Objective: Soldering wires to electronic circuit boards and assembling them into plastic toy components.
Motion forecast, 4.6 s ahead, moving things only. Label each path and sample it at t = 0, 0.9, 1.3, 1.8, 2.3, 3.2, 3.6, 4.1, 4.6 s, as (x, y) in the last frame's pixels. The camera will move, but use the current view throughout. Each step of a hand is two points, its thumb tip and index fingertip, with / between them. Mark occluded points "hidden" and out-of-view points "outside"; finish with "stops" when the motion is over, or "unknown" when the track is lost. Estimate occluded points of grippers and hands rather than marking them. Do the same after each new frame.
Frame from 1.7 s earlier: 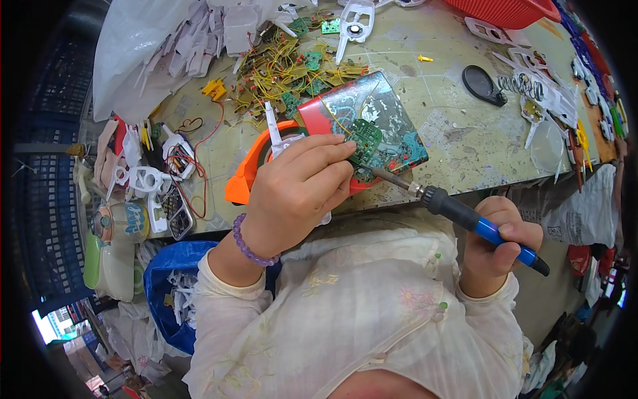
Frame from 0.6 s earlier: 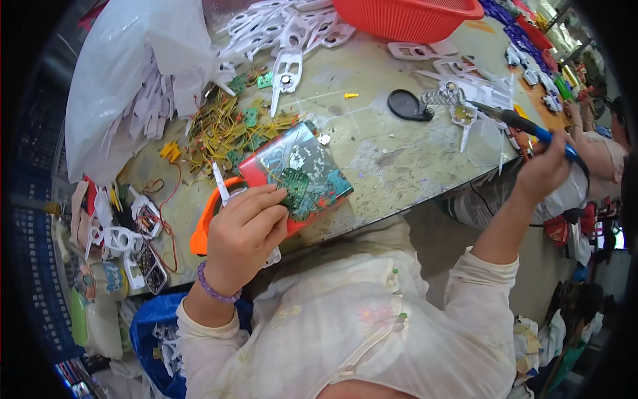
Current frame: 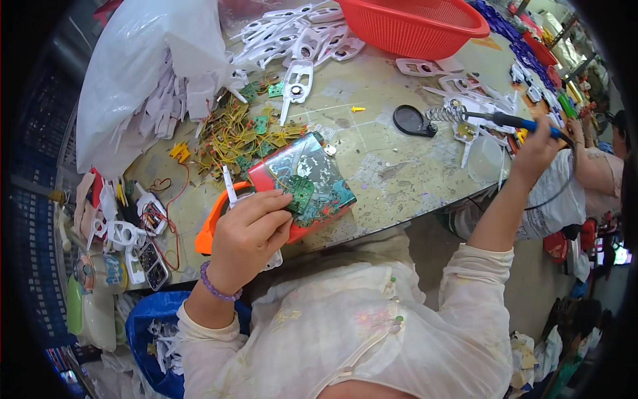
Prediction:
blue and black soldering iron: (509, 121) (456, 115) (456, 115) (456, 115) (456, 115) (456, 115) (456, 115) (456, 115) (464, 112)
left hand: (286, 220)/(285, 214) (287, 237)/(284, 230) (265, 237)/(261, 228) (277, 213)/(274, 207) (274, 217)/(278, 210) (283, 221)/(286, 210) (284, 218)/(286, 209) (280, 221)/(283, 211) (277, 222)/(284, 211)
right hand: (545, 115)/(537, 115) (300, 190)/(293, 169) (298, 187)/(293, 165) (297, 195)/(292, 175) (296, 194)/(287, 173) (296, 192)/(284, 173) (299, 193)/(286, 174) (456, 144)/(456, 136) (489, 103)/(486, 108)

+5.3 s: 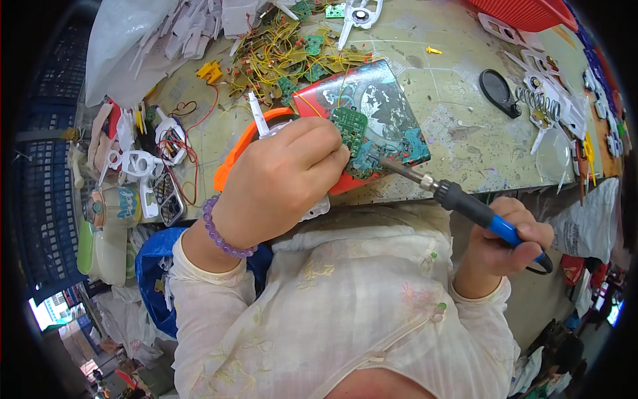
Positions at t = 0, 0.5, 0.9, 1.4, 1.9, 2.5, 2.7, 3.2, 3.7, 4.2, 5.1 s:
blue and black soldering iron: (463, 202) (451, 196) (443, 212) (443, 213) (505, 193) (565, 114) (558, 116) stops
green circuit board with yellow wires: (349, 130) (346, 128) (346, 128) (346, 128) (351, 127) (349, 127) (352, 126) (349, 133) (340, 165) (277, 179) (246, 188)
white toy walkie-talkie front shell with speaker: (361, 11) (361, 11) (361, 11) (361, 11) (361, 11) (361, 11) (361, 11) (361, 11) (361, 11) (361, 11) (389, 6)
right hand: (539, 259)/(523, 228) (528, 253)/(511, 219) (498, 295)/(504, 250) (501, 295)/(504, 249) (543, 284)/(544, 242) (591, 116)/(581, 117) (556, 132)/(565, 131) (460, 161)/(470, 150) (376, 185)/(377, 84) (322, 166)/(307, 153) (415, 21)/(410, 21)

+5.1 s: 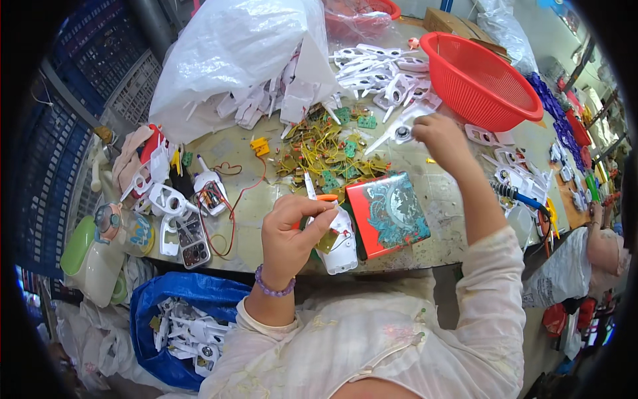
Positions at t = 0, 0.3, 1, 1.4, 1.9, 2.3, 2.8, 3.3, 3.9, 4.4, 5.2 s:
blue and black soldering iron: (515, 196) (515, 196) (515, 196) (515, 196) (515, 196) (516, 192) (480, 245) (459, 242) (453, 241) (449, 242) (445, 251)
green circuit board with yellow wires: (327, 240) (343, 242) (378, 246) stops
white toy walkie-talkie front shell with speaker: (409, 127) (390, 198) stops
left hand: (330, 215)/(327, 210) (350, 223)/(350, 216) (377, 220)/(377, 214) (375, 217)/(374, 213) (380, 215)/(381, 210) (380, 219)/(379, 214) (377, 219)/(378, 216) (383, 218)/(382, 215) stops
right hand: (422, 138)/(419, 137) (424, 203)/(411, 203) (410, 193)/(400, 191) (451, 199)/(444, 186) (521, 215)/(530, 213) (522, 186)/(519, 187) (512, 272)/(509, 259) (487, 268)/(486, 253) (479, 265)/(476, 253) (470, 266)/(472, 254) (459, 293)/(463, 274)

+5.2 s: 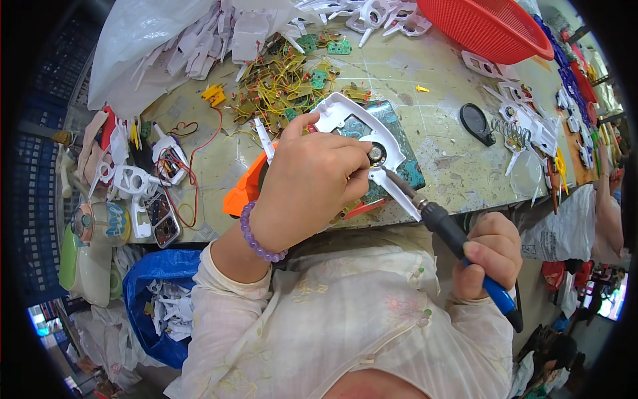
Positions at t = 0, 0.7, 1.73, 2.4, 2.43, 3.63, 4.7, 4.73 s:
blue and black soldering iron: (446, 228) (493, 191) (494, 208) (488, 197) (488, 197) (472, 191) (528, 138) (527, 138)
left hand: (361, 169)/(358, 169) (291, 199)/(313, 167) (359, 180)/(359, 173) (370, 167)/(366, 167) (369, 168)/(365, 168) (369, 173)/(365, 168) (291, 161)/(292, 135) (289, 171)/(290, 146)
right hand: (461, 278)/(468, 249) (510, 226)/(512, 203) (508, 239)/(508, 215) (513, 232)/(511, 202) (514, 231)/(510, 201) (482, 225)/(486, 205) (527, 132)/(535, 128) (525, 140)/(534, 135)

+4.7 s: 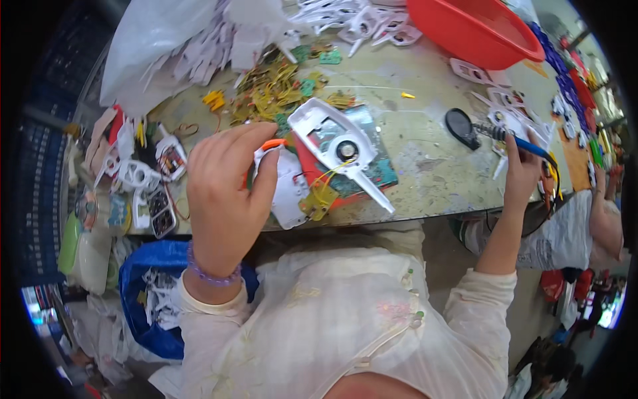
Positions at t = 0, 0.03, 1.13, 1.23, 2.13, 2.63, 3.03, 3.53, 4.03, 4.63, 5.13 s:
green circuit board with yellow wires: (318, 200) (318, 200) (305, 183) (303, 182) hidden hidden hidden hidden hidden hidden hidden
white toy walkie-talkie back shell: (287, 190) (287, 190) (280, 192) (278, 193) (227, 253) hidden hidden hidden hidden hidden hidden
white toy walkie-talkie front shell with speaker: (338, 143) (338, 143) (302, 163) (299, 164) (237, 216) hidden hidden hidden hidden hidden hidden
white toy walkie-talkie back shell: hidden hidden hidden hidden hidden hidden hidden (199, 72) (268, 173) (283, 179) (280, 192)
green circuit board with yellow wires: hidden hidden hidden hidden hidden hidden hidden hidden hidden (349, 100) (296, 77)
left hand: (268, 156)/(269, 134) (267, 165)/(267, 143) (259, 178)/(256, 142) (260, 180)/(257, 144) (230, 249)/(236, 208) (158, 305)/(153, 286) (189, 129)/(185, 117) (190, 65)/(193, 67) (244, 168)/(257, 162) (316, 223)/(292, 166) (282, 105)/(283, 72)
right hand: (512, 135)/(522, 130) (510, 142)/(521, 138) (250, 109)/(259, 106) (244, 117)/(253, 119) (236, 181)/(220, 134) (321, 249)/(303, 223) (366, 249)/(362, 234) (392, 237)/(392, 226) (383, 81)/(382, 79) (352, 88)/(353, 85) (320, 86)/(321, 76)

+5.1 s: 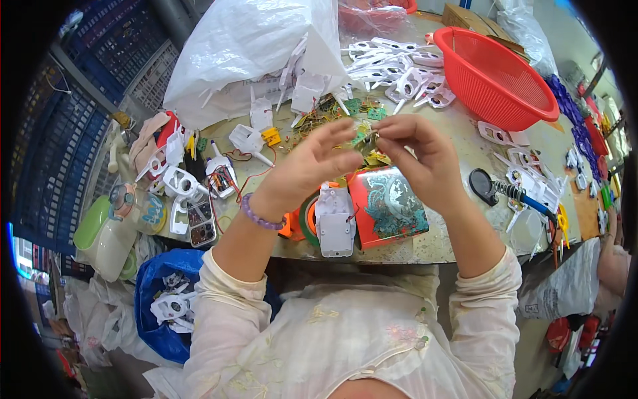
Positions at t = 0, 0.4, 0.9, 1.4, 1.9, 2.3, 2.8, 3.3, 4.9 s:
green circuit board with yellow wires: (365, 133) (383, 176) (394, 193) (392, 198) (388, 201) (387, 200) (386, 199) (391, 205) (381, 204)
left hand: (352, 154)/(349, 124) (372, 192)/(374, 149) (374, 203)/(382, 192) (324, 168)/(325, 155) (354, 205)/(352, 181) (352, 204)/(353, 189) (356, 225)/(363, 215) (361, 225)/(363, 219) (364, 220)/(367, 214)
right hand: (383, 144)/(384, 135) (406, 186)/(392, 165) (408, 194)/(403, 162) (400, 198)/(389, 187) (397, 197)/(389, 191) (357, 200)/(352, 186) (385, 233)/(379, 225) (385, 225)/(390, 212) (384, 208)/(384, 186)

